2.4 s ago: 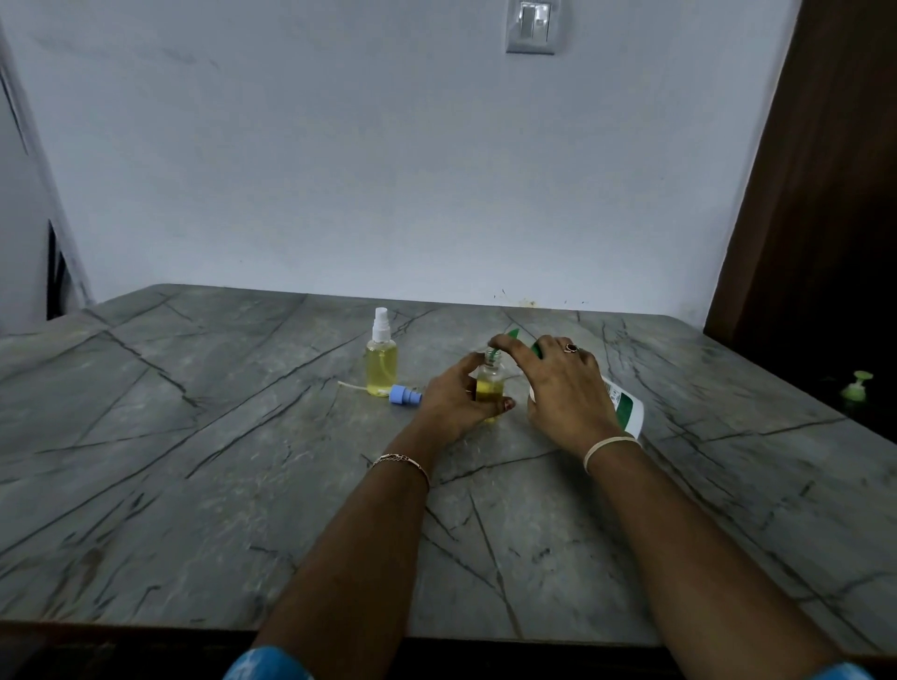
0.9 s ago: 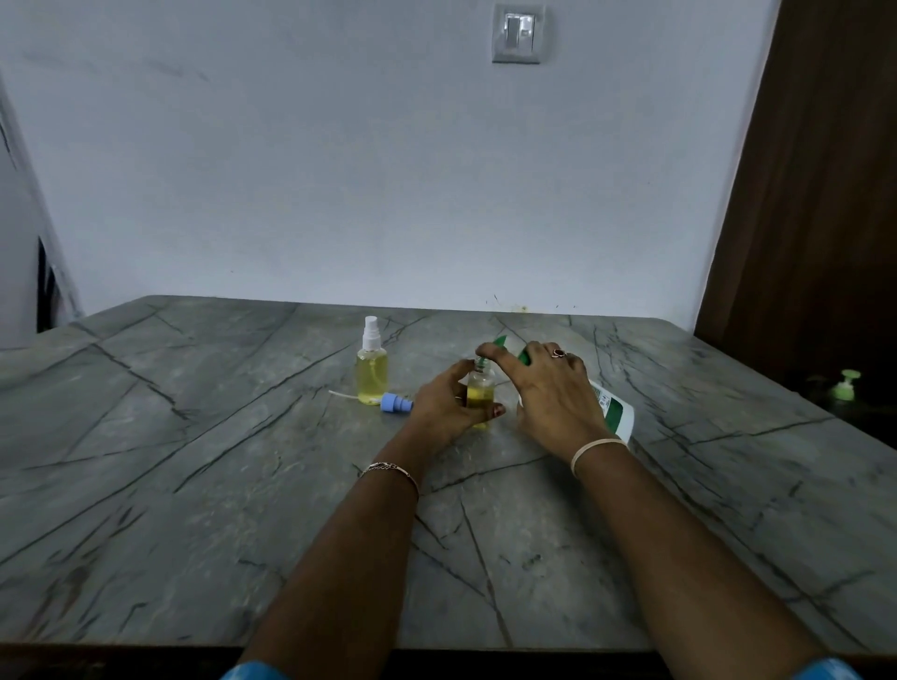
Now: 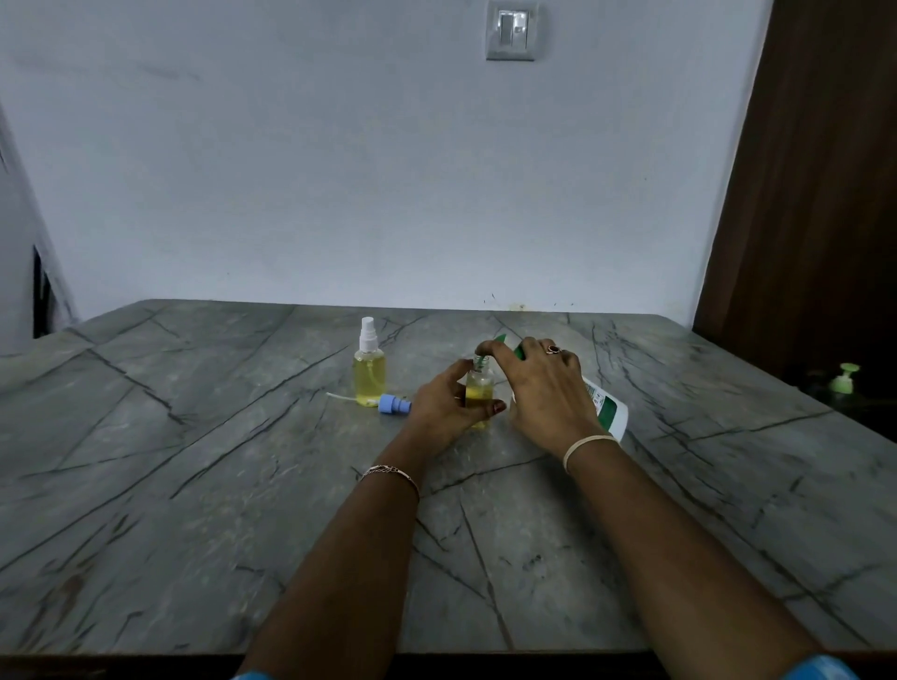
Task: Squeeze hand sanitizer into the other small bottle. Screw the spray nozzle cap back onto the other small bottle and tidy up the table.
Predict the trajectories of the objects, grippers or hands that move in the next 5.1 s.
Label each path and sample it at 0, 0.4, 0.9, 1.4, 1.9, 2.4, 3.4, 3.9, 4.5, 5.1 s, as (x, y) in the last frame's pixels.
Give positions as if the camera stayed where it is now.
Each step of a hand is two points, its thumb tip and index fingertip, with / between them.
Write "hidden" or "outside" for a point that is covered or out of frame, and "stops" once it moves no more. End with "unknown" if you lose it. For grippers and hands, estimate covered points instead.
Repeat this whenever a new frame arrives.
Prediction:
white and green pump bottle: (589, 393) (593, 397) (592, 397) (593, 396) (593, 396) (601, 397) (570, 364) stops
small clear uncapped bottle: (479, 397) (478, 396) (478, 398) (478, 397) (477, 398) (478, 396) (479, 394) (477, 395) (425, 402) (367, 411)
left hand: (506, 404)/(479, 365) (506, 404)/(478, 363) (508, 408)/(480, 369) (506, 407)/(485, 391) (504, 406)/(483, 392) (503, 404)/(482, 388) (507, 407)/(472, 371) (499, 404)/(471, 379) (450, 417)/(424, 390) (388, 424)/(373, 393)
right hand: (512, 388)/(485, 337) (514, 388)/(483, 333) (513, 388)/(483, 333) (515, 389)/(483, 335) (515, 385)/(482, 333) (526, 387)/(496, 323) (548, 342)/(606, 280) (552, 333)/(635, 283) (466, 364)/(454, 331) (390, 415)/(388, 387)

